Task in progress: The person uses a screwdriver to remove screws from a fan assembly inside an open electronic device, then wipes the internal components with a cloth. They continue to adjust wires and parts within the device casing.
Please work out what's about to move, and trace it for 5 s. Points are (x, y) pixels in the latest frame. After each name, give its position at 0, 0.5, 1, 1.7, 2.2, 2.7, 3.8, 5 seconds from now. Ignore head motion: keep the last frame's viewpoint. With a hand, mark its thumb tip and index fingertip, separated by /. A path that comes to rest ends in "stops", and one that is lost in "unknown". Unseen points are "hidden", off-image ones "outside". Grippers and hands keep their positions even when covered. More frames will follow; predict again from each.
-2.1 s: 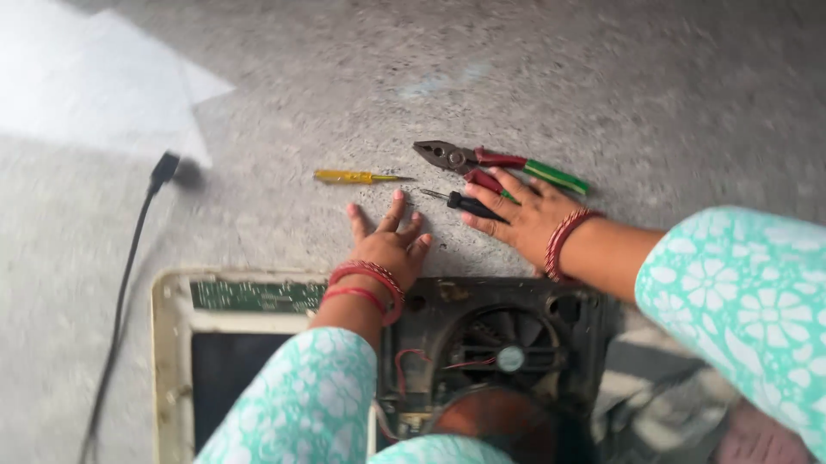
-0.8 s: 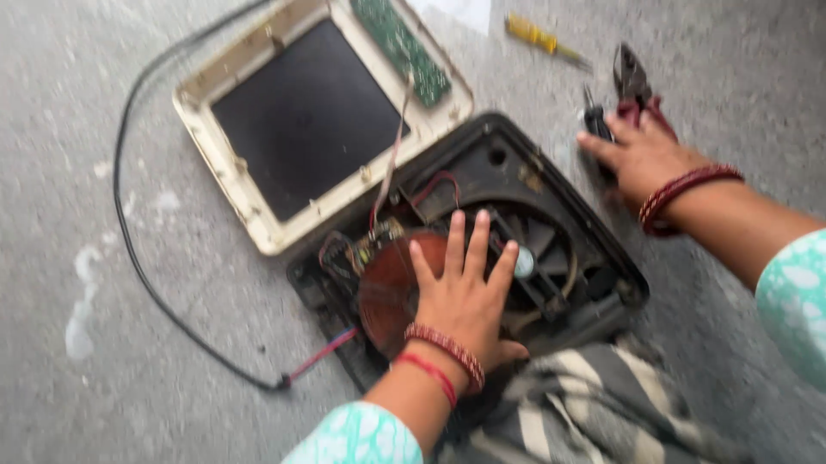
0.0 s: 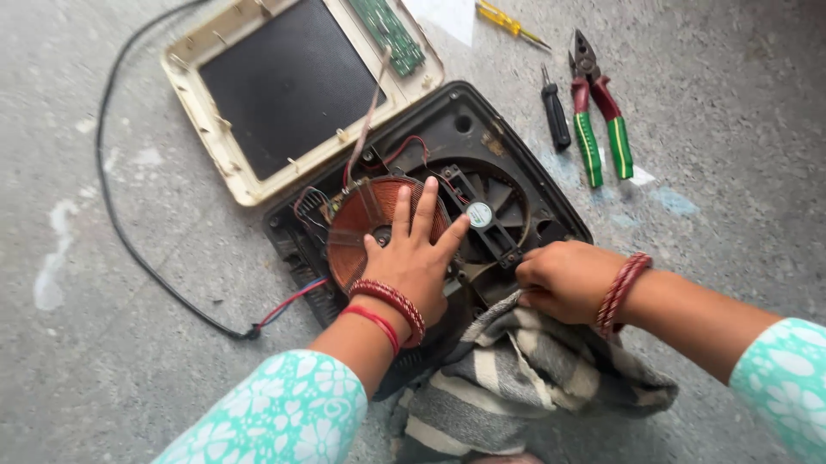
copper induction coil: (381, 238) (354, 237) (339, 244) (331, 253) (342, 234) (348, 237) stops
grey and white striped cloth: (536, 374) (543, 298) (510, 319) (492, 308) (495, 308) (500, 325) (529, 329) (502, 329)
left hand: (432, 286)/(464, 217) (420, 296)/(414, 234) (406, 303)/(369, 257) (383, 292)/(360, 261) (378, 267)/(354, 215) (378, 262)/(348, 200) stops
right hand: (523, 303)/(535, 292) (541, 158)/(531, 174) (449, 240)/(419, 212) (420, 217)/(388, 191) (429, 222)/(411, 204) (450, 249)/(461, 230) (556, 230)/(582, 221) (432, 265)/(419, 249)

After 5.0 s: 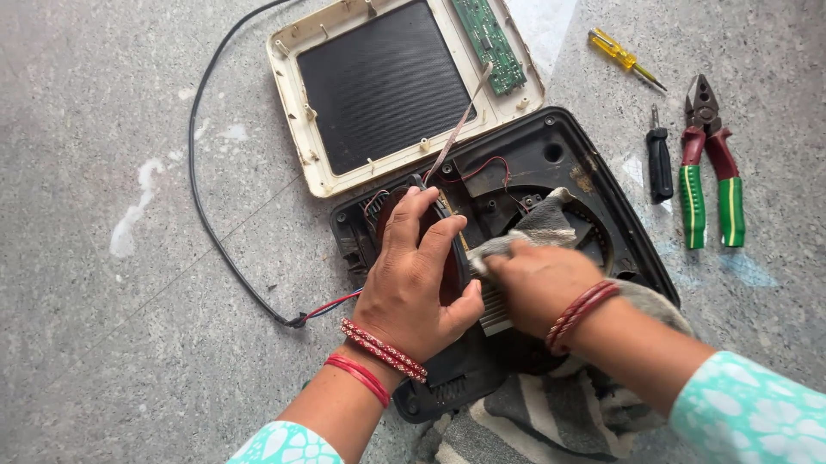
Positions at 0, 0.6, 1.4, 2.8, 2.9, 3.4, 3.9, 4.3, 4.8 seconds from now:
grey and white striped cloth: (587, 380) (602, 363) (583, 396) (583, 379) (580, 383) (574, 379) stops
right hand: (514, 292)/(500, 272) (604, 280)/(578, 256) (530, 296)/(525, 283) (499, 244)/(492, 240) (491, 251)/(478, 244) (466, 265)/(465, 261) (489, 243)/(487, 239) (480, 267)/(479, 262) (489, 248)/(484, 248)

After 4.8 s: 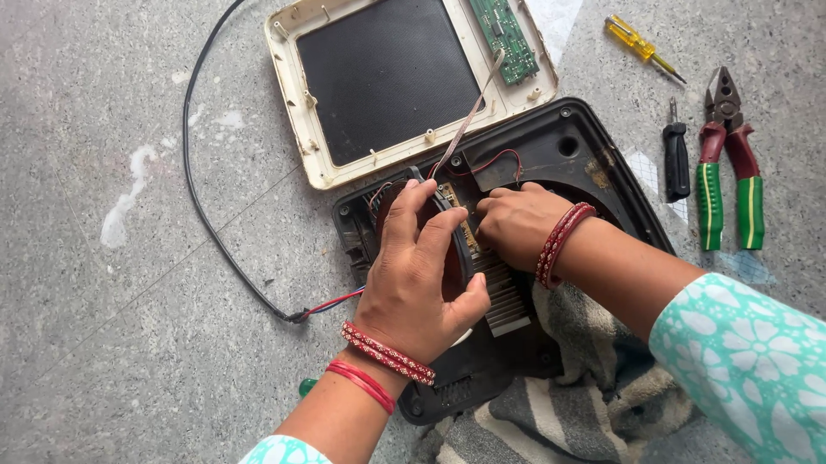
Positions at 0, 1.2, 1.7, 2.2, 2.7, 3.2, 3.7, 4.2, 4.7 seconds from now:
left hand: (479, 279)/(458, 211) (473, 282)/(458, 232) stops
right hand: (497, 247)/(492, 247) (507, 258)/(491, 242) (494, 260)/(471, 241) (490, 259)/(479, 242) (488, 271)/(478, 251) (480, 262)/(468, 238) (489, 276)/(478, 257) (478, 269)/(466, 250) (478, 268)/(469, 256)

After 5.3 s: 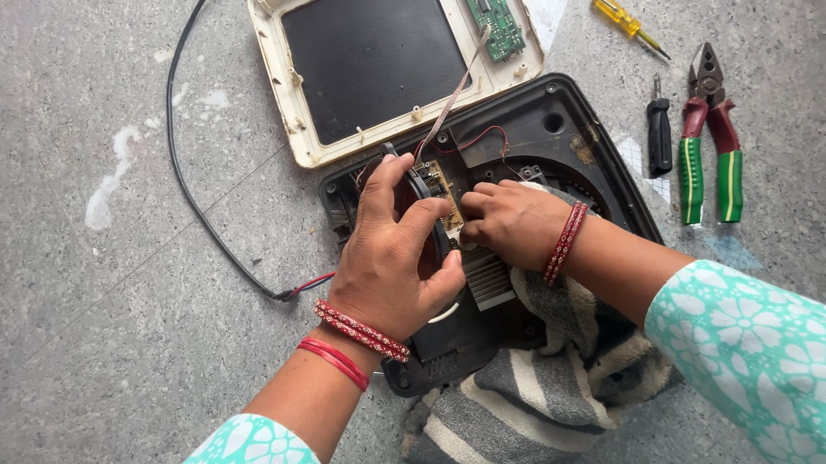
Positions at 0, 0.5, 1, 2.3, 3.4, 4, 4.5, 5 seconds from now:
right hand: (481, 243)/(467, 240) (493, 235)/(479, 232) (472, 236)/(463, 228) (512, 222)/(508, 209) (486, 243)/(478, 236) (464, 248)/(459, 227) (496, 258)/(467, 243) (480, 249)/(464, 240)

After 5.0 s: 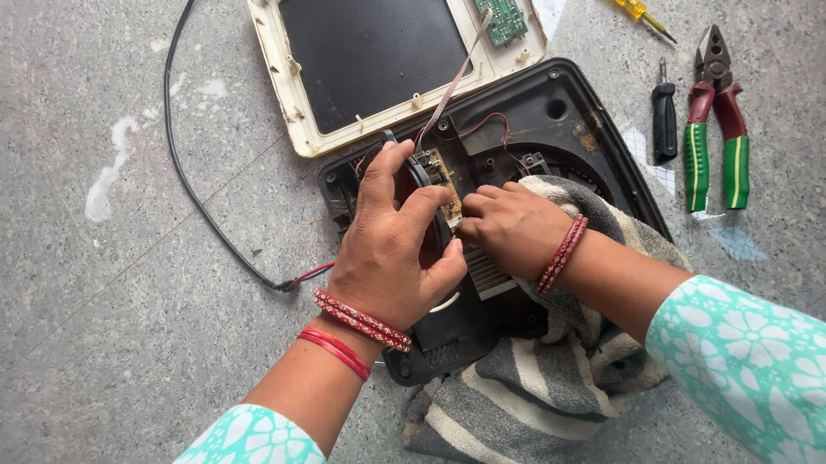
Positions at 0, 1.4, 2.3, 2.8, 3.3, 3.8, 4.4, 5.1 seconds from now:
copper induction coil: (418, 209) (416, 211) (406, 220) (417, 229) (417, 235) (396, 220) (401, 232) (380, 206)
grey and white striped cloth: (561, 342) (590, 335) (583, 280) stops
green-handled screwdriver: hidden hidden hidden hidden hidden hidden (363, 378) (677, 102)
left hand: (456, 245)/(443, 194) (452, 244)/(438, 197) (441, 255)/(423, 206) (445, 249)/(430, 205) (448, 252)/(435, 205) (447, 263)/(428, 213) (441, 260)/(424, 210) (455, 255)/(433, 198)
right hand: (480, 242)/(464, 232) (551, 175)/(562, 170) (639, 120)/(640, 119) (630, 142)/(656, 104) (451, 343)/(469, 333) (359, 366)/(330, 349) (399, 397)/(365, 365) (668, 128)/(700, 104)

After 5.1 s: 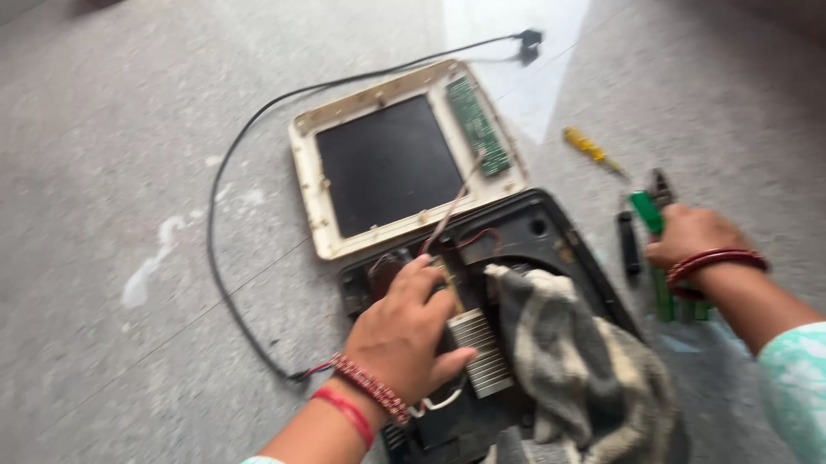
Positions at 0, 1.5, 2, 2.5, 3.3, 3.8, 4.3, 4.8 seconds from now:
copper induction coil: (403, 307) (421, 296) (415, 299) (410, 290) (409, 296) (410, 292) stops
grey and white striped cloth: (581, 380) (581, 380) (575, 421) (566, 402) (554, 442) (549, 411) (551, 415) (555, 428)
yellow tester screwdriver: (592, 151) (524, 281) (563, 331) (569, 296) (564, 388) (559, 286) (540, 306) (521, 333)
green-handled screwdriver: (656, 226) (695, 247) stops
left hand: (469, 355)/(450, 302) (481, 328)/(462, 313) (473, 319)/(487, 260) (455, 320)/(464, 299) (446, 298)/(455, 280) (449, 305)/(462, 290) (454, 315)/(465, 304) (467, 325)/(463, 312)
right hand: (650, 246)/(676, 227) (506, 300)/(530, 273) (523, 344)/(537, 335) (608, 252)/(577, 288) (540, 416)/(555, 396) (541, 280)/(541, 275) (548, 288)/(519, 275) (482, 333)/(480, 300)

